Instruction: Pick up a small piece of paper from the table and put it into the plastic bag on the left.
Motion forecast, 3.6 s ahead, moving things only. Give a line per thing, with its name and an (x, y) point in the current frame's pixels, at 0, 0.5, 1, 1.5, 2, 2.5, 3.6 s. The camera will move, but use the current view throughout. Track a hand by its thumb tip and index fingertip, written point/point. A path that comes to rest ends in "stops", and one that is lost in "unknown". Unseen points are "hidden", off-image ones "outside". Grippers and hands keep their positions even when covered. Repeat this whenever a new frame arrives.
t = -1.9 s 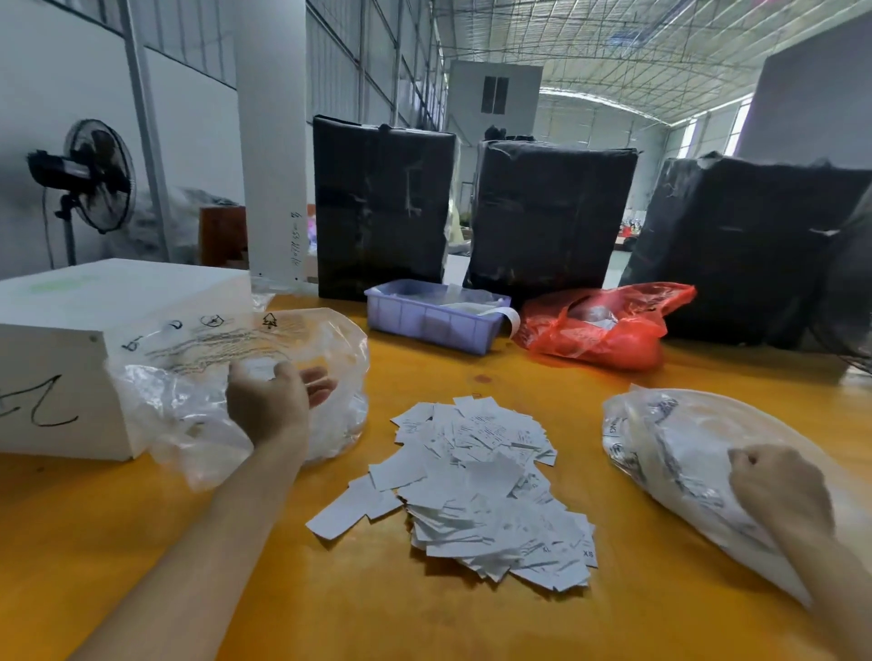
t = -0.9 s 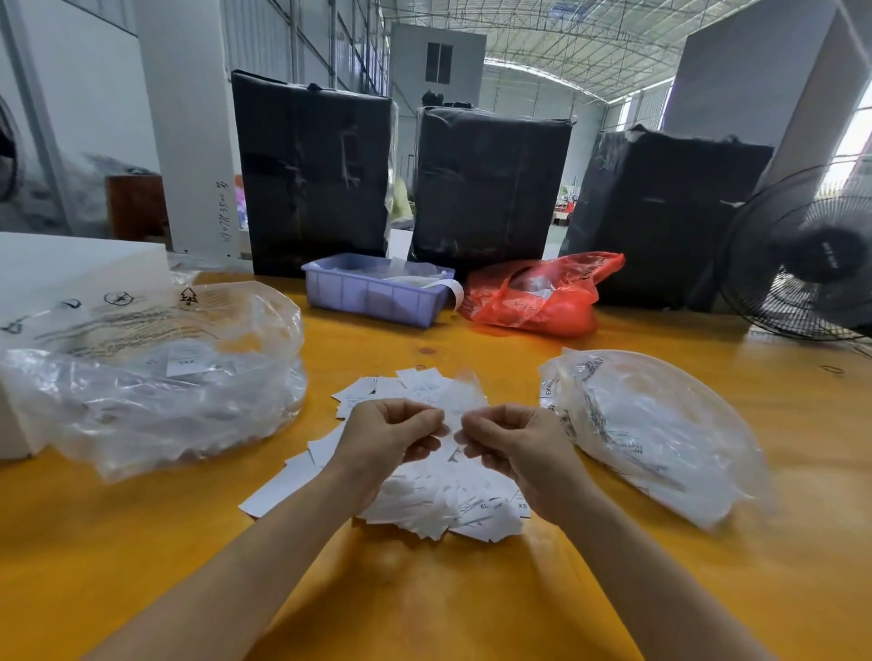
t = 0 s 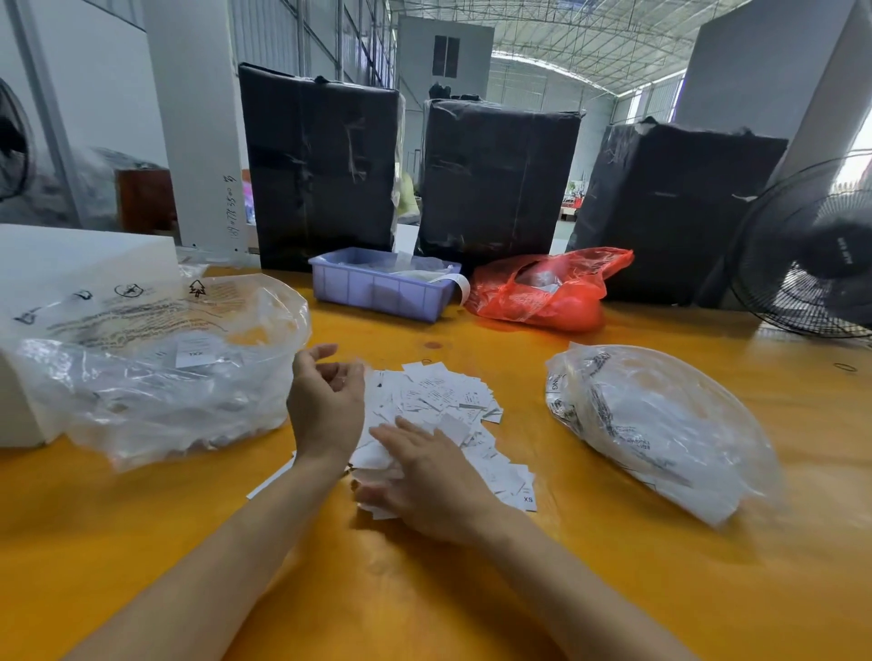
small white printed paper label: hidden (437, 438) (491, 392) (486, 389) (482, 401) (470, 429) (451, 448)
small clear plastic sleeve: (357, 377) (379, 376) (431, 400) (447, 415) (447, 420) (446, 431) (451, 444)
left hand: (354, 355)/(333, 342) (371, 357)/(387, 373) (431, 380)/(427, 398) (456, 399)/(452, 414) (454, 400)/(461, 424) (457, 399)/(464, 439) (467, 409)/(467, 426)
right hand: (355, 487)/(367, 429) (450, 428)/(457, 468) (475, 401)/(477, 388) (484, 385)/(480, 392) (479, 396)/(481, 402) (464, 424)/(466, 432) (454, 428)/(467, 380)

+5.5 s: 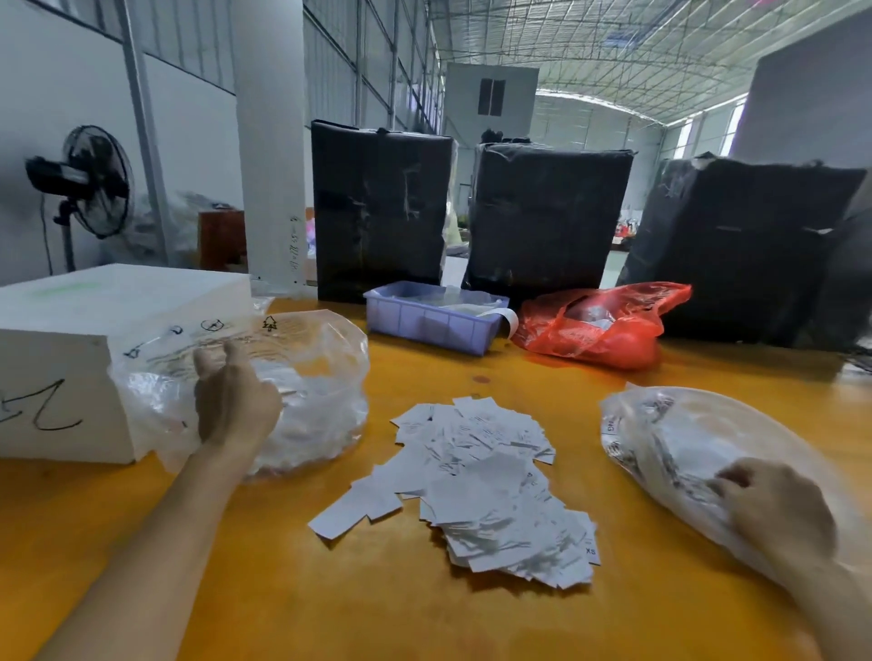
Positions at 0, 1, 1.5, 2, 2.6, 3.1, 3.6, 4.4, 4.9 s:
small white printed paper label: hidden hidden hidden hidden hidden hidden hidden (526, 465) (554, 475)
small clear plastic sleeve: hidden hidden hidden (566, 426) (517, 470) (519, 468) (441, 434) (476, 442) (490, 456)
left hand: (253, 385)/(222, 347) (423, 438)/(440, 405) (431, 446)/(449, 414) (542, 432)/(516, 410) (509, 461)/(502, 466) (534, 486)/(521, 480) (448, 423)/(433, 421) (471, 429)/(473, 433) (486, 442)/(488, 448)
right hand: (706, 484)/(709, 490) (721, 452)/(728, 467) (672, 474)/(684, 479) (578, 412)/(579, 418) (524, 447)/(527, 450) (520, 443)/(526, 461) (453, 502)/(459, 467) (530, 462)/(535, 471) (549, 468)/(556, 444)

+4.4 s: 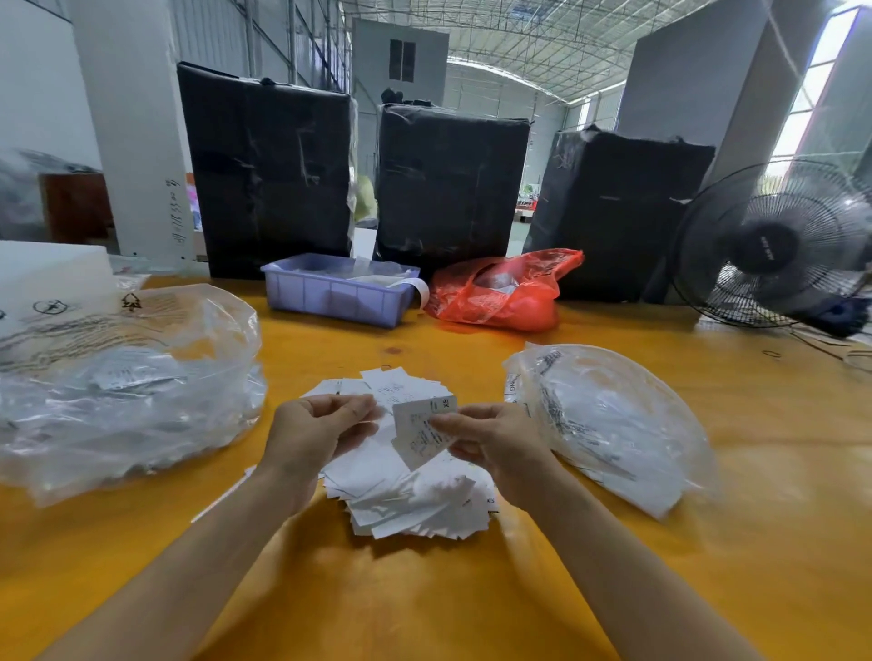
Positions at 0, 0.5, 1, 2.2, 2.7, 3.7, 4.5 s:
small white printed paper label: (424, 428) (452, 435) (434, 415) (432, 422) (445, 408) (429, 450) (439, 424)
small clear plastic sleeve: (375, 412) (389, 424) (398, 442) (392, 446) (405, 446) (396, 454) (396, 445)
left hand: (369, 399)/(371, 403) (385, 411)/(386, 416) (404, 441)/(410, 434) (399, 416)/(415, 429) (408, 435)/(416, 432) (407, 432)/(415, 432) (414, 445)/(404, 412)
right hand: (427, 425)/(432, 432) (446, 429)/(453, 405) (429, 409)/(434, 411) (427, 415)/(431, 417) (439, 399)/(444, 403) (416, 458)/(425, 444) (437, 416)/(444, 420)

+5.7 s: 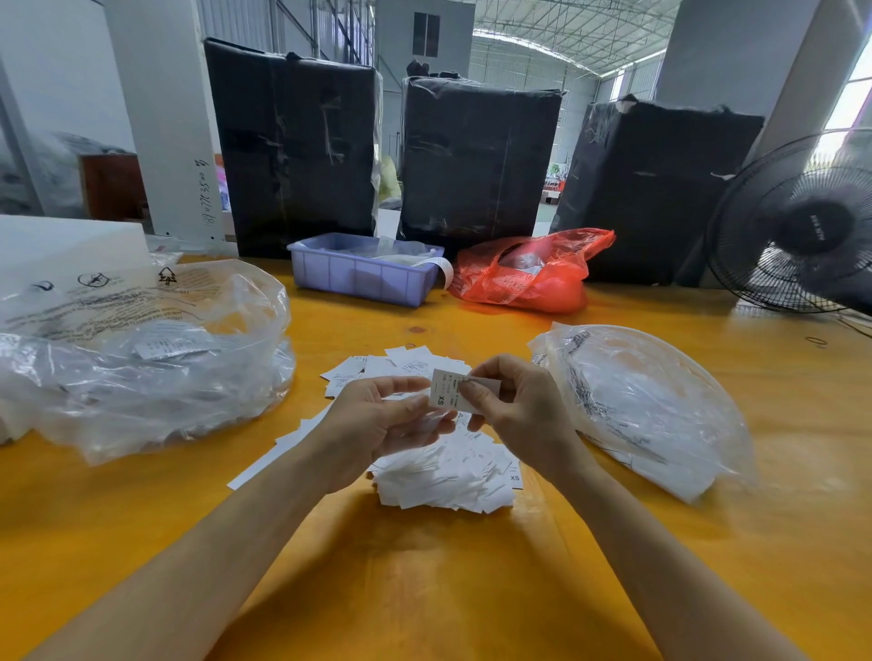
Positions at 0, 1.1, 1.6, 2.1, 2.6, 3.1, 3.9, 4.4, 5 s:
small white printed paper label: (461, 393) (464, 396) (462, 402) (453, 428) (472, 393) (466, 398) (463, 403) (456, 419) (452, 435)
small clear plastic sleeve: (418, 421) (419, 423) (421, 423) (415, 423) (408, 401) (400, 393) (402, 394) (408, 400) (411, 407)
left hand: (431, 401)/(434, 384) (429, 400)/(430, 384) (435, 403)/(434, 388) (431, 410)/(434, 390) (429, 411)/(404, 379) (433, 409)/(399, 373) (432, 411)/(400, 374) (436, 417)/(407, 379) (433, 403)/(418, 382)
right hand: (460, 382)/(468, 387) (461, 387)/(471, 391) (458, 400)/(473, 401) (451, 432)/(460, 420) (465, 395)/(468, 383) (463, 398)/(462, 397) (459, 402)/(460, 401) (447, 418)/(457, 420) (438, 425)/(456, 435)

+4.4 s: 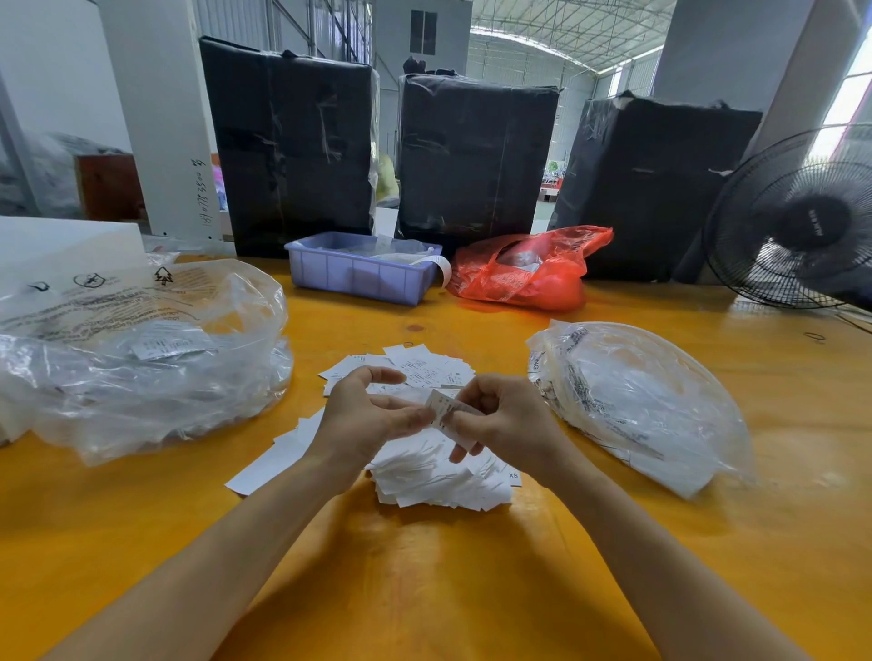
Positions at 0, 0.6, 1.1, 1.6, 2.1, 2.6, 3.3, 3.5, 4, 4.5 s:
small white printed paper label: (454, 417) (449, 433) (468, 408) (461, 419) (452, 433) (450, 431) (464, 411) (462, 401) (460, 409) (449, 421)
small clear plastic sleeve: (406, 398) (409, 406) (408, 408) (409, 406) (409, 404) (405, 391) (392, 388) (391, 386) (397, 386) (427, 404)
left hand: (434, 415)/(405, 377) (431, 401)/(416, 381) (431, 401)/(407, 374) (430, 400)/(411, 378) (431, 398)/(411, 378) (437, 398)/(408, 369) (427, 394)/(381, 362) (426, 390)/(382, 360) (430, 391)/(392, 358) (454, 415)/(424, 377)
right hand: (445, 416)/(455, 418) (436, 423)/(454, 433) (460, 390)/(473, 403) (450, 404)/(466, 416) (438, 429)/(455, 433) (436, 430)/(449, 407) (448, 403)/(459, 384) (448, 391)/(458, 371) (445, 400)/(455, 380) (431, 432)/(458, 367)

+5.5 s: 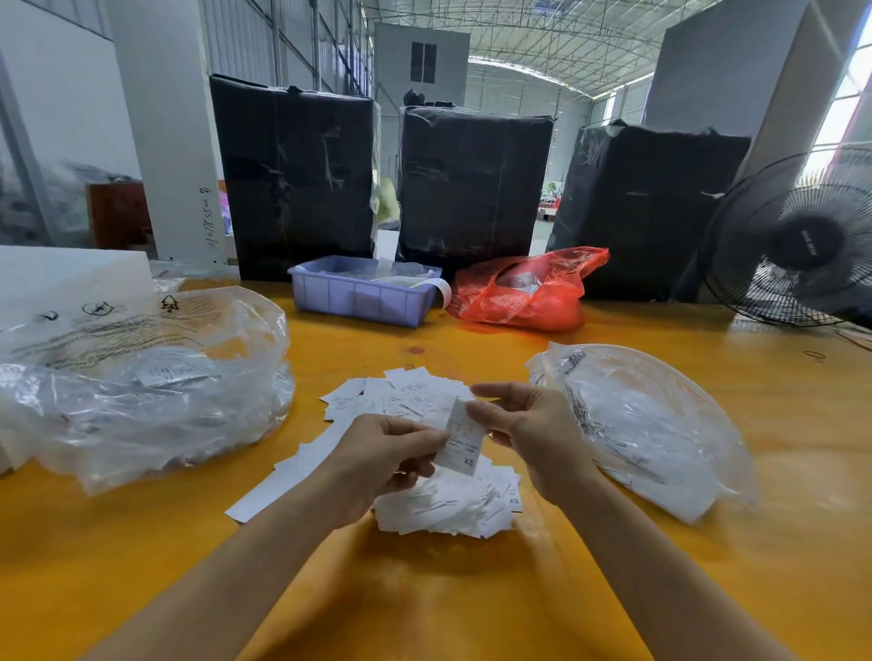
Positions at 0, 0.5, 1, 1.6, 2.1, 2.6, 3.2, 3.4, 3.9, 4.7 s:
small white printed paper label: (462, 438) (272, 323) hidden hidden hidden hidden hidden hidden hidden hidden
small white printed paper label: hidden (493, 423) (493, 423) (493, 423) (493, 423) (487, 417) (480, 409) (464, 420) (478, 420) (466, 454)
small clear plastic sleeve: (462, 435) (267, 323) hidden hidden hidden hidden hidden hidden hidden hidden
small clear plastic sleeve: hidden hidden hidden (448, 408) (398, 417) (388, 421) (387, 418) (410, 421) (438, 431) (451, 409)
left hand: (448, 437)/(451, 443) (266, 340)/(263, 338) (184, 353)/(115, 331) (443, 385)/(444, 414) (402, 397)/(397, 408) (388, 401)/(371, 408) (374, 399)/(390, 408) (407, 419)/(410, 409) (448, 436)/(427, 441) (432, 417)/(424, 406)
right hand: (464, 405)/(466, 390) (627, 380)/(620, 383) (648, 414)/(650, 436) (433, 417)/(432, 453) (658, 391)/(659, 401) (479, 415)/(478, 405) (491, 392)/(473, 384) (476, 417)/(466, 398) (495, 419)/(486, 399) (457, 423)/(456, 431)

